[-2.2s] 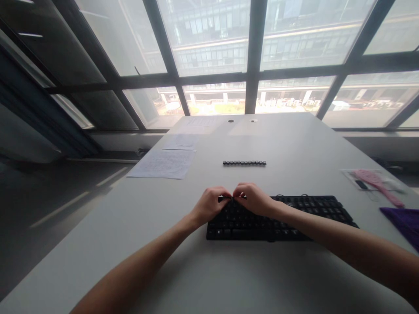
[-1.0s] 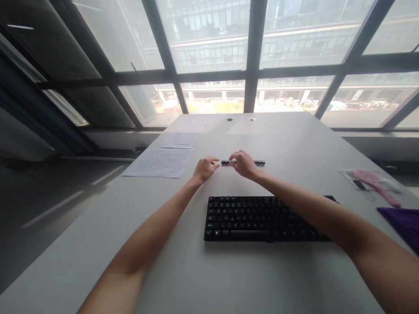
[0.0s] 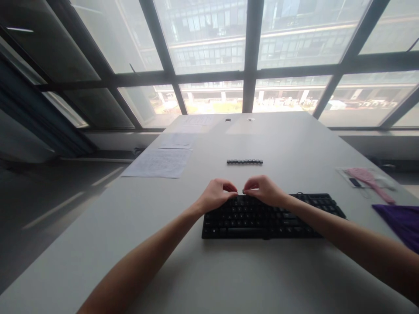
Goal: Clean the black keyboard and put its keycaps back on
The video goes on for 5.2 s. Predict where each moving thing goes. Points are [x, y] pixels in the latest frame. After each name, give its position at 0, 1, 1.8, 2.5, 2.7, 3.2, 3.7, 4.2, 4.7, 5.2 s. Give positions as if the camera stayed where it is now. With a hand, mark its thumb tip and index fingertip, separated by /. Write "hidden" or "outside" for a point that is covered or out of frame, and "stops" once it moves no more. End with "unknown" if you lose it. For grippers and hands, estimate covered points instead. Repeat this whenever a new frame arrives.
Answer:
black keycap: [229, 162] [229, 162] [229, 162] [229, 162] [228, 160] [248, 189] [254, 195] [253, 194] [254, 195] [254, 198]
black keycap: [232, 162] [232, 162] [232, 162] [232, 162] [231, 160] [255, 189] [256, 195] stops
left hand: [237, 193]/[239, 193] [238, 197]/[243, 202] [237, 200]/[241, 204] [228, 163]/[231, 159] [228, 163]/[231, 162] [248, 189]/[249, 187] [252, 198]/[252, 196] [250, 195]/[251, 194] [253, 196]/[253, 197] [253, 199]/[255, 203]
right hand: [245, 191]/[244, 193] [246, 198]/[245, 202] [245, 200]/[246, 206] [233, 160]/[232, 162] [233, 161]/[232, 164] [255, 188]/[253, 190] [256, 195]/[254, 196] [257, 195]/[255, 198] [257, 195]/[255, 198] [256, 199]/[255, 204]

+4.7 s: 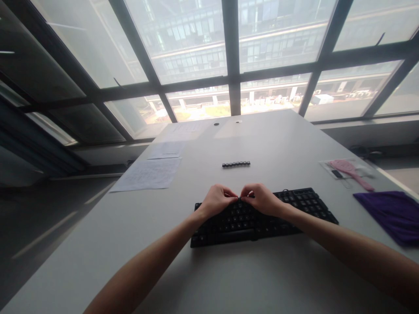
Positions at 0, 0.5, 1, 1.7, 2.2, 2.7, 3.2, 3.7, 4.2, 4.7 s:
black keycap: [224, 166] [224, 166] [224, 166] [223, 167] [247, 195] [248, 194] [249, 196] [249, 199] hidden hidden
black keycap: [227, 165] [227, 165] [227, 165] [230, 166] [255, 194] [255, 195] [254, 196] [254, 198] hidden hidden
left hand: [238, 199]/[240, 200] [238, 203]/[241, 205] [225, 174]/[227, 170] [225, 169]/[225, 168] [248, 195]/[249, 196] [248, 195]/[251, 197] [249, 197]/[252, 199] [251, 200]/[253, 203] [232, 173]/[234, 170] [230, 165]/[231, 166]
right hand: [243, 198]/[241, 201] [242, 202]/[242, 207] [238, 172]/[235, 172] [232, 167]/[231, 168] [256, 194]/[256, 196] [256, 195]/[254, 197] [256, 195]/[254, 198] [256, 199]/[256, 205] [247, 170]/[245, 172] [234, 164]/[233, 166]

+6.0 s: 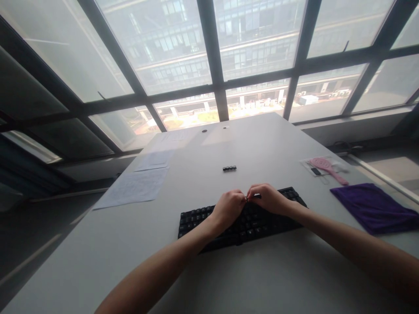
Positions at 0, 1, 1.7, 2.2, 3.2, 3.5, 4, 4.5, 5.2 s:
black keycap: [225, 170] [223, 168] [249, 191] [255, 197] hidden hidden hidden hidden hidden
black keycap: [228, 169] [227, 167] [255, 188] [261, 195] hidden hidden hidden hidden hidden
black keycap: [231, 169] [231, 169] [231, 169] [231, 169] [231, 169] [230, 167] [249, 182] [265, 192] [265, 195]
black keycap: [234, 169] [234, 169] [234, 169] [234, 169] [234, 169] [235, 167] [255, 172] [270, 191] [269, 193]
left hand: [245, 200]/[247, 207] [224, 170]/[226, 168] [249, 192]/[248, 191] [254, 197]/[256, 197] [239, 178]/[241, 175] [231, 169]/[233, 165] [249, 182]/[248, 180] [266, 193]/[266, 192] [267, 195]/[272, 197]
right hand: [250, 199]/[249, 203] [228, 168]/[227, 168] [255, 188]/[255, 189] [263, 194]/[260, 196] [251, 177]/[250, 179] [236, 167]/[234, 165] [253, 173]/[254, 174] [271, 191]/[270, 191] [271, 193]/[271, 195]

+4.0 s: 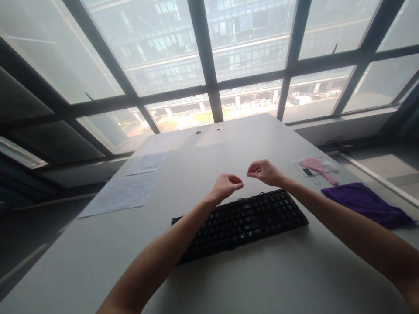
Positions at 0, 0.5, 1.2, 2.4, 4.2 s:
black keyboard: [236, 225] [236, 225] [236, 225] [236, 225] [261, 154]
black keycap: [242, 185] [258, 195] [258, 198] hidden hidden
black keycap: [248, 174] [264, 193] [263, 196] hidden hidden
left hand: [242, 184]/[242, 182] [259, 196]/[259, 195] [260, 198]/[264, 200] [229, 195]/[226, 176] [234, 169]/[230, 158]
right hand: [246, 175]/[247, 176] [264, 194]/[263, 194] [264, 195]/[263, 198] [278, 201]/[270, 188] [290, 147]/[294, 150]

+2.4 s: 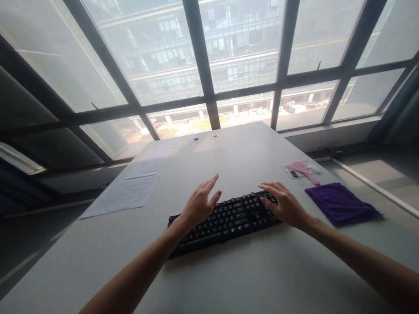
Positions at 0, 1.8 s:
black keyboard: [229, 222] [253, 159]
left hand: [220, 194]/[219, 177] [228, 172]/[225, 163]
right hand: [264, 199]/[257, 188] [279, 152]/[282, 155]

